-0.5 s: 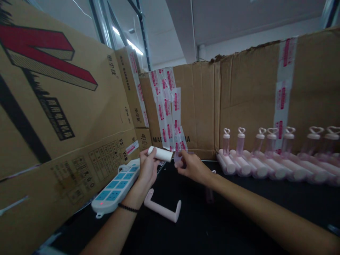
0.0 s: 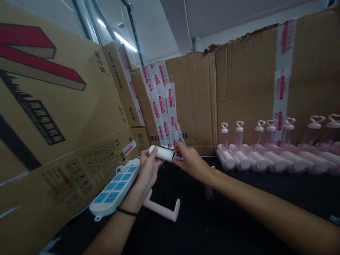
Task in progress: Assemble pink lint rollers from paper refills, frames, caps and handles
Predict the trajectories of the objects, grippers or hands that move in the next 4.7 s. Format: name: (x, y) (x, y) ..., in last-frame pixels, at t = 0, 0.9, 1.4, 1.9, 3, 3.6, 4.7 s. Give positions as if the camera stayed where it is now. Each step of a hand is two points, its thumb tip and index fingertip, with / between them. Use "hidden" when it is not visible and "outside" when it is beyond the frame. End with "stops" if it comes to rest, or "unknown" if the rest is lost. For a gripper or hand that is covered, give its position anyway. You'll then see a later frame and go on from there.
white paper refill roll: (162, 154) (166, 156) (135, 156) (199, 154) (220, 159) (223, 162) (222, 165)
pink U-shaped roller frame: (160, 210) (160, 210) (162, 196) (231, 156) (238, 159) (236, 162) (236, 171)
small pink end cap: (174, 156) (152, 158) (141, 159) hidden hidden hidden hidden
left hand: (157, 148)/(152, 150) (165, 150)/(164, 144) (129, 149)/(133, 148) (195, 144)/(188, 144) (222, 151)/(211, 145) (227, 155)/(216, 145) (233, 158)/(224, 147)
right hand: (174, 161)/(174, 153) (162, 168)/(166, 139) (164, 203)/(162, 197) (224, 142)/(218, 152) (237, 145)/(226, 154) (236, 148)/(222, 150) (233, 146)/(227, 151)

